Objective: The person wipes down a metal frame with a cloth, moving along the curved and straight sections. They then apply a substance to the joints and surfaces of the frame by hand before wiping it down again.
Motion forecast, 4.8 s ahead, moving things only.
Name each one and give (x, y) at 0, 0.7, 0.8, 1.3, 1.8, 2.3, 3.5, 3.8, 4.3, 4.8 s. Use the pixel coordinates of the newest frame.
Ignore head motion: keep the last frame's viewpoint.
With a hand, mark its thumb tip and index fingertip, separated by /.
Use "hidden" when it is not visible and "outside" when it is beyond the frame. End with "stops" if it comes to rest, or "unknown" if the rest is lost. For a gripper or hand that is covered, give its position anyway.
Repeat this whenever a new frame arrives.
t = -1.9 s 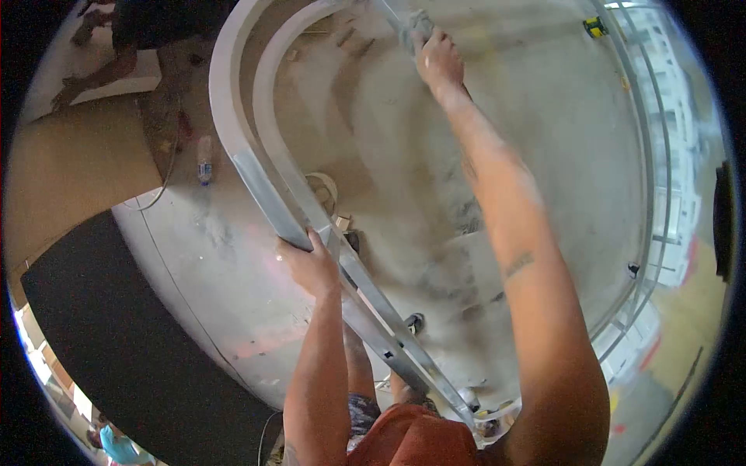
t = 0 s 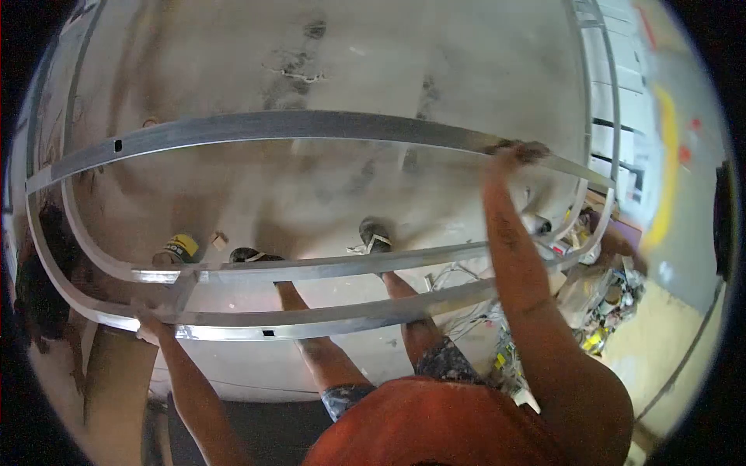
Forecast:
crumpled grey cloth: (522, 151) (501, 152) (522, 158) (455, 116) (60, 157) (29, 187) (36, 173) (38, 170) (63, 216) (30, 186)
left hand: (138, 296)/(147, 315) (139, 298)/(147, 317) (139, 300)/(147, 319) (149, 310)/(148, 324) (126, 313)/(133, 326) (138, 311)/(140, 324) (67, 291)/(64, 304) stops
right hand: (497, 135)/(517, 139) (475, 135)/(490, 133) (504, 157)/(516, 148) (455, 122)/(460, 116) (54, 167)/(68, 141) (30, 195)/(24, 179) (24, 186)/(36, 166) (34, 180)/(42, 156) (52, 200)/(58, 200) (26, 191)/(31, 186)

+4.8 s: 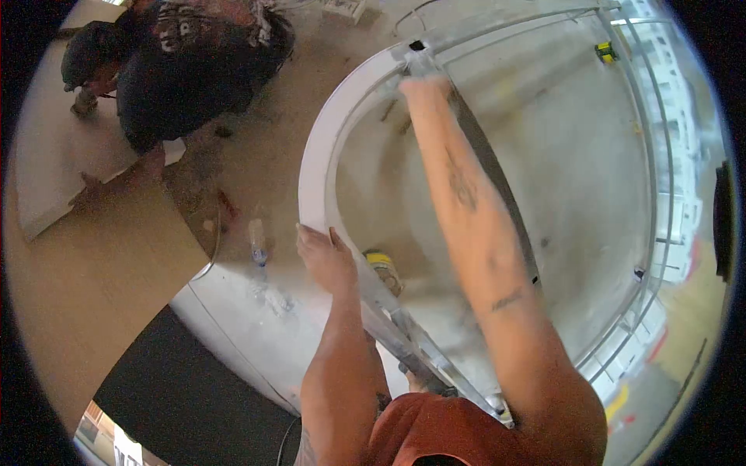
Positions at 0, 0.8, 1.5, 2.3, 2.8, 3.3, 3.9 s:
crumpled grey cloth: (424, 68) (397, 68) (335, 222) (437, 379) (417, 359) (441, 378) (418, 400)
left hand: (330, 228)/(298, 222) (330, 226)/(296, 222) (297, 255)/(298, 234) (358, 343)/(362, 336) (345, 336)/(347, 325) (355, 336)/(350, 325) (402, 321)/(408, 313)
right hand: (419, 61)/(416, 64) (394, 48)/(385, 49) (318, 240)/(334, 215) (428, 392)/(439, 375) (416, 374)/(418, 365) (440, 384)/(442, 371) (428, 395)/(424, 390)

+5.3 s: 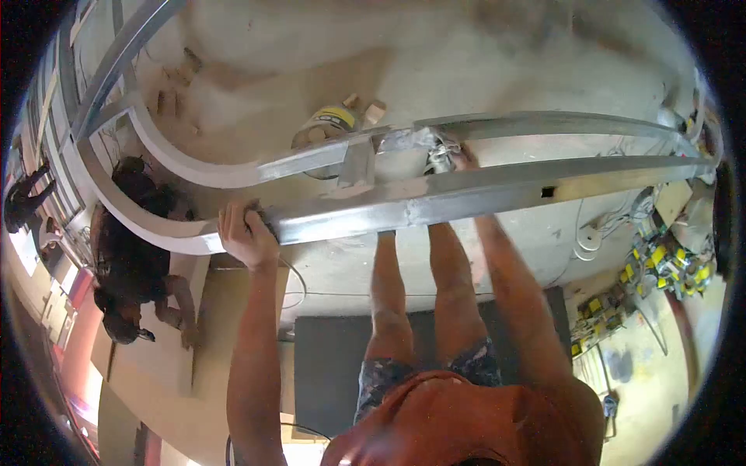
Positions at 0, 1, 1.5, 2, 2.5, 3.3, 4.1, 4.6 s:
crumpled grey cloth: (429, 148) (360, 233) (342, 175) (322, 189) (328, 212) (190, 237) (117, 209) (86, 187)
left hand: (250, 209)/(253, 202) (250, 212)/(249, 206) (247, 211)/(240, 205) (250, 217)/(240, 204) (313, 239)/(323, 220) (179, 254)/(180, 227) (102, 213)/(115, 197) (96, 185)/(87, 178)
right hand: (451, 144)/(442, 137) (372, 190)/(348, 186) (338, 192)/(353, 178) (314, 181)/(334, 178) (343, 235)/(325, 189) (104, 41)/(141, 4) (102, 92)/(90, 71) (98, 93)/(91, 71)

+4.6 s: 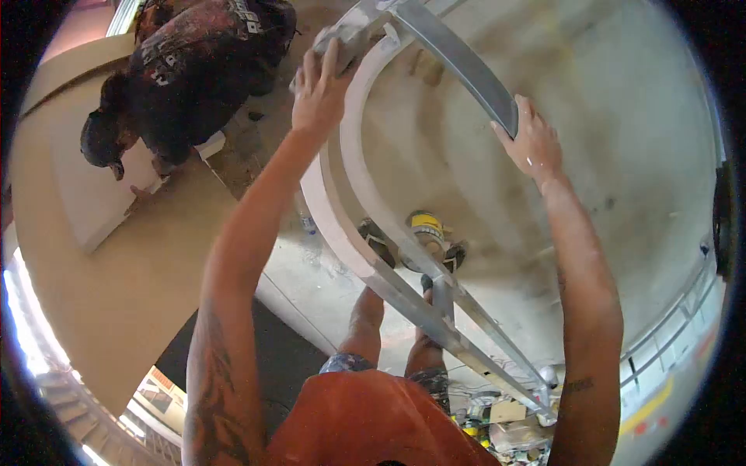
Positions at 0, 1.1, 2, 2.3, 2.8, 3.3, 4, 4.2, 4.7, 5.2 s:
crumpled grey cloth: (332, 52) (385, 251) (377, 198) (398, 243) (358, 182) (375, 129) (402, 50) (370, 75) (395, 70) (381, 241)
left hand: (344, 79)/(350, 56) (380, 253)/(372, 241) (391, 206)/(390, 192) (413, 248)/(395, 239) (370, 179)/(345, 172) (392, 63)/(397, 44) (397, 47)/(405, 36) (389, 65)/(395, 52) (373, 57)/(382, 53) (373, 205)/(383, 201)
right hand: (497, 120)/(518, 96) (499, 132)/(522, 105) (493, 123)/(515, 93) (490, 129)/(513, 98) (495, 115)/(514, 94) (520, 126)/(538, 99) (519, 124)/(537, 97) (521, 125)/(537, 98) (527, 132)/(546, 104) (528, 134)/(545, 107)

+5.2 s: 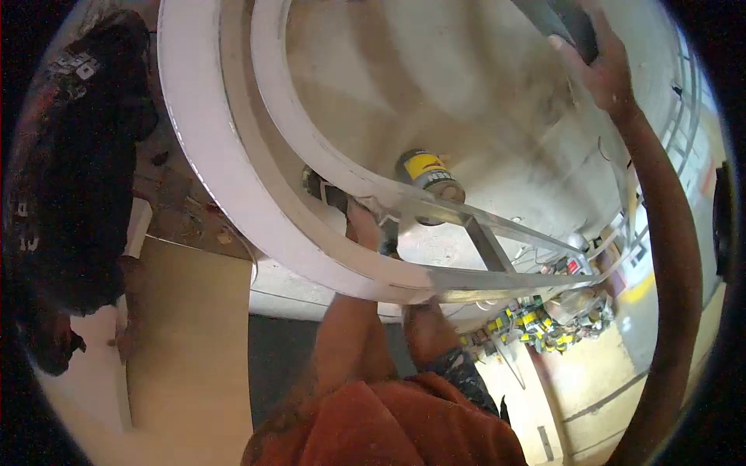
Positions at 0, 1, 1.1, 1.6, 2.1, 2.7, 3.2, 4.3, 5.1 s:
crumpled grey cloth: (382, 221) (301, 41) (311, 38) (402, 184) (293, 90) outside hidden hidden hidden
left hand: (350, 185)/(359, 173) (322, 43)/(325, 36) (315, 34)/(318, 27) (413, 196)/(414, 187) (300, 93)/(298, 83) outside unknown
right hand: (561, 42)/(576, 2) (556, 43)/(574, 6) (553, 43)/(572, 7) (556, 46)/(567, 3) (557, 43)/outside (564, 54)/(558, 11) (567, 62)/(559, 18) (550, 52)/(557, 28) (555, 43)/(559, 40)

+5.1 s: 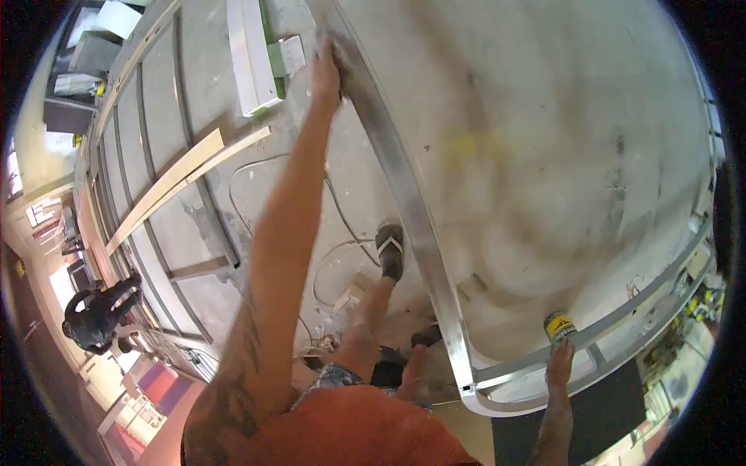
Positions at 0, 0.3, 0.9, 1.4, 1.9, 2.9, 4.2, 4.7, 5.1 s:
crumpled grey cloth: (335, 61) (424, 220) (423, 235) (463, 336) (464, 337) (455, 284) (463, 320) (413, 180) (356, 76)
left hand: (325, 33)/(339, 41) (395, 194)/(417, 190) (421, 218)/(437, 217) (463, 337)/(467, 331) (448, 349)/(455, 342) (455, 300)/(463, 294) (466, 327)/(474, 318) (423, 178)/(400, 164) (357, 61)/(370, 64)
right hand: (552, 352)/(558, 339) (554, 350)/(559, 340) (557, 357)/(559, 343) (556, 357)/(558, 341) (554, 354)/(556, 338) (555, 356)/(556, 341) (587, 334)/(603, 327) (591, 329)/(607, 328) (591, 332)/(605, 335)

